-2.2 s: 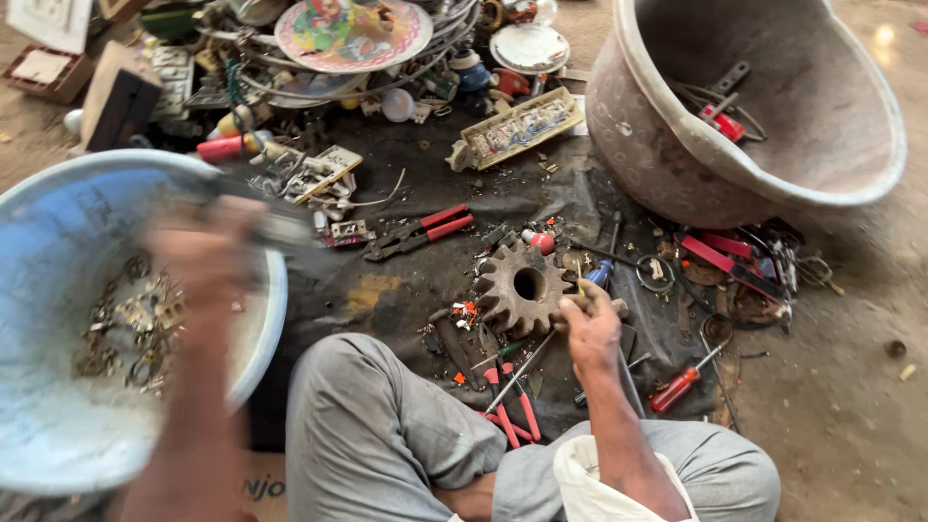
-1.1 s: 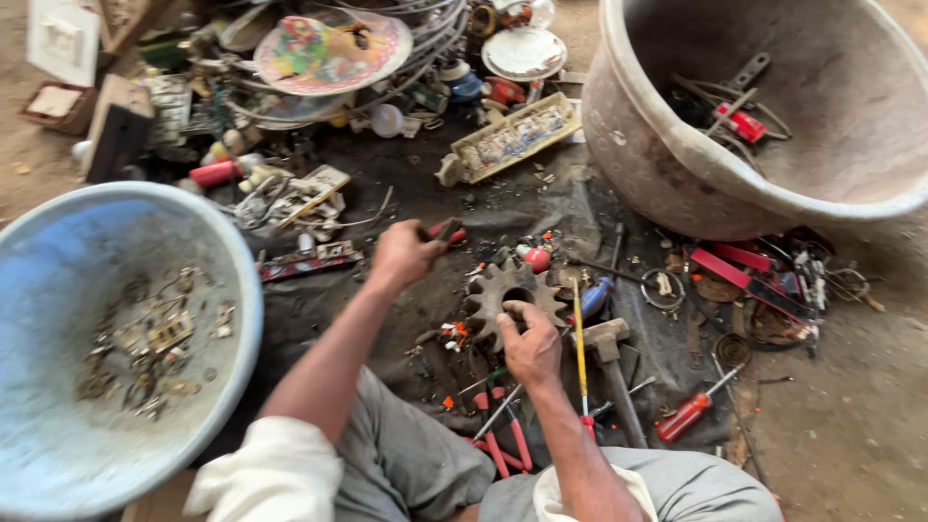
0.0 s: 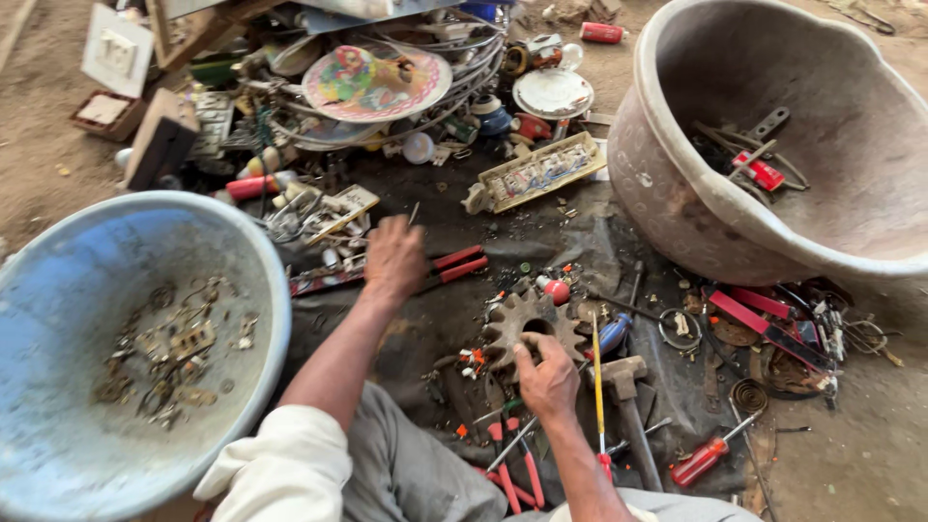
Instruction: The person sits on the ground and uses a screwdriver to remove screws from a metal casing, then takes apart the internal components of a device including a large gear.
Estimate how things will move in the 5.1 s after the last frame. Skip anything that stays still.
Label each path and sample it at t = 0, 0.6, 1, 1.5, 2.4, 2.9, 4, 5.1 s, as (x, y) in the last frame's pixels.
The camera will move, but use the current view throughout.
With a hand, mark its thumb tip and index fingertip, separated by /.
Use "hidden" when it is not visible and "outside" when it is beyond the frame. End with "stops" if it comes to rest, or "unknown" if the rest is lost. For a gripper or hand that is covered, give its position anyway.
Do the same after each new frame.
white bulb holder: (477, 199) (486, 230) (508, 330) (526, 352) (516, 337) (496, 339) (496, 333) (491, 320)
green-handled screwdriver: (503, 409) (503, 409) (503, 409) (503, 409) (503, 409) hidden (492, 378) (515, 351)
left hand: (413, 248)/(416, 231) (470, 232)/(473, 223) (490, 346)/(492, 332) (502, 345)/(508, 337) (500, 339)/(503, 324) (485, 314)/(495, 318) (491, 313)/(498, 317) (487, 293)/(506, 302)
right hand: (518, 345)/(524, 335) (517, 345)/(525, 335) (524, 347)/(526, 326) (522, 341)/(529, 326) (522, 347)/(523, 331) (505, 365)/(496, 349) (491, 366)/(489, 353) (519, 359)/(507, 350)

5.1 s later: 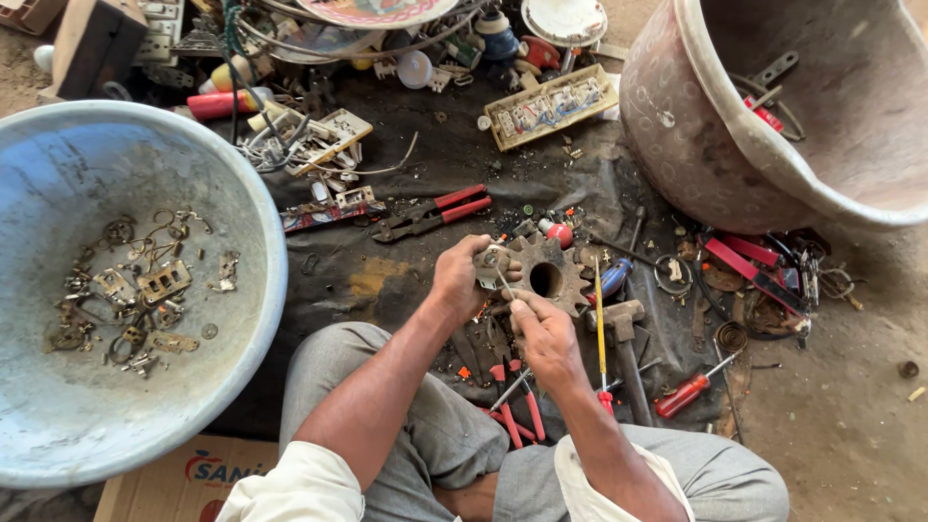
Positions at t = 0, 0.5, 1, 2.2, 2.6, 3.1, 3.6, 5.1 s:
white bulb holder: (490, 265) (483, 273) (485, 270) (482, 277) (477, 277) (468, 275) (472, 279) (477, 279)
green-handled screwdriver: (512, 296) (502, 303) (498, 306) (506, 311) (496, 311) (495, 305) (496, 303) (491, 310)
left hand: (484, 237)/(502, 247) (480, 245)/(481, 251) (479, 251)/(479, 269) (474, 255)/(476, 274) (468, 253)/(474, 266) (458, 248)/(484, 258) (463, 250)/(484, 261) (471, 263)/(476, 273)
right hand: (517, 304)/(503, 296) (500, 305)/(491, 295) (495, 309)/(483, 302) (503, 313)/(509, 307) (498, 314)/(485, 322) (503, 305)/(487, 302) (497, 309)/(490, 301) (490, 319)/(478, 310)

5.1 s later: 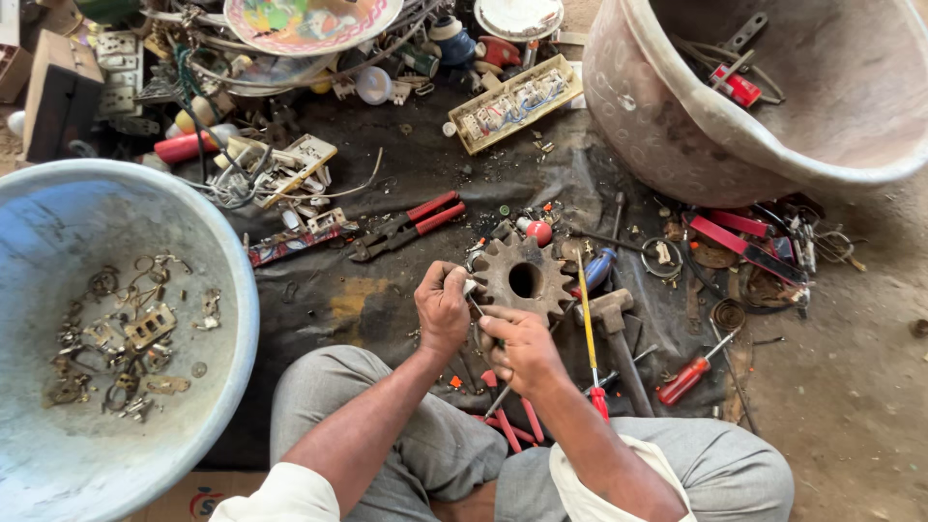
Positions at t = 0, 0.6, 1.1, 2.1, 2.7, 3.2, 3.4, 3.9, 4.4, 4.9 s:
white bulb holder: (465, 286) (464, 285) (466, 285) (492, 262) (496, 265) (492, 261) (492, 257) (492, 258) (499, 274) (507, 272)
green-handled screwdriver: (483, 315) (481, 314) (481, 314) (458, 402) stops
hammer: (616, 338) (616, 338) (616, 338) (616, 338) (614, 322) (629, 313) (686, 279) (528, 275) (535, 278) (552, 281)
left hand: (458, 270)/(464, 279) (457, 272)/(463, 281) (461, 272)/(463, 285) (498, 296)/(503, 239) (510, 288)/(496, 243) (497, 283)/(486, 244) (493, 280)/(490, 241) (489, 257)/(493, 228) (492, 270)/(478, 258) (494, 269)/(478, 259)
right hand: (482, 324)/(470, 316) (479, 325)/(475, 312) (489, 331)/(483, 299) (539, 327)/(552, 309) (610, 336)/(635, 315) (620, 326)/(646, 309) (668, 291)/(695, 284) (525, 303)/(533, 291) (535, 312)/(544, 296) (546, 313)/(560, 294)

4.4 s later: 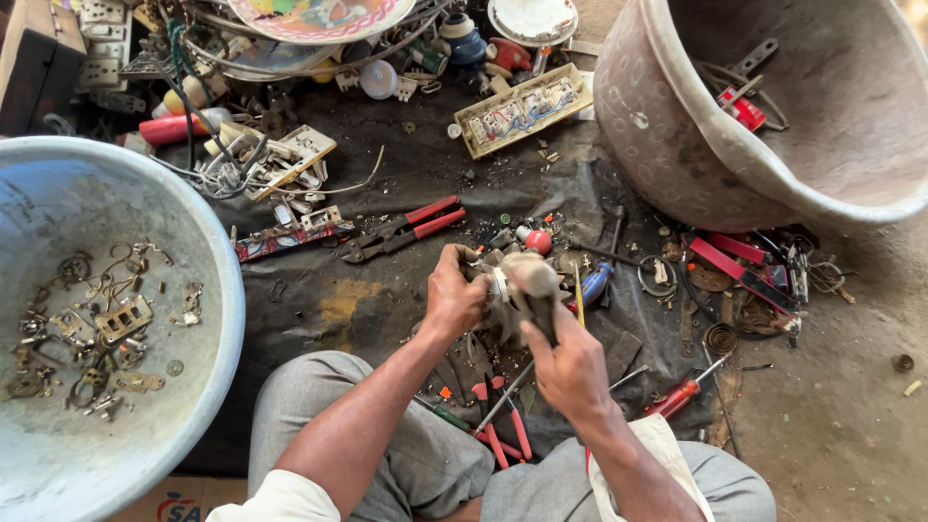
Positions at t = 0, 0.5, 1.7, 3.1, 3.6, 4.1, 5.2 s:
white bulb holder: (493, 281) (501, 279) (489, 279) (489, 281) (467, 252) (495, 273) hidden
hammer: (535, 293) (554, 298) (549, 293) (564, 295) (610, 299) (596, 291) (600, 319)
left hand: (486, 276)/(473, 263) (488, 276)/(473, 264) (480, 274)/(466, 269) (477, 270)/(465, 262) (451, 247)/(463, 238) (471, 275)/(486, 242) (495, 299)/(503, 287)
right hand: (529, 325)/(540, 309) (542, 327)/(556, 308) (540, 324)/(547, 310) (550, 324)/(555, 308) (590, 318)/(603, 316) (568, 304)/(587, 280) (526, 297)/(532, 284)

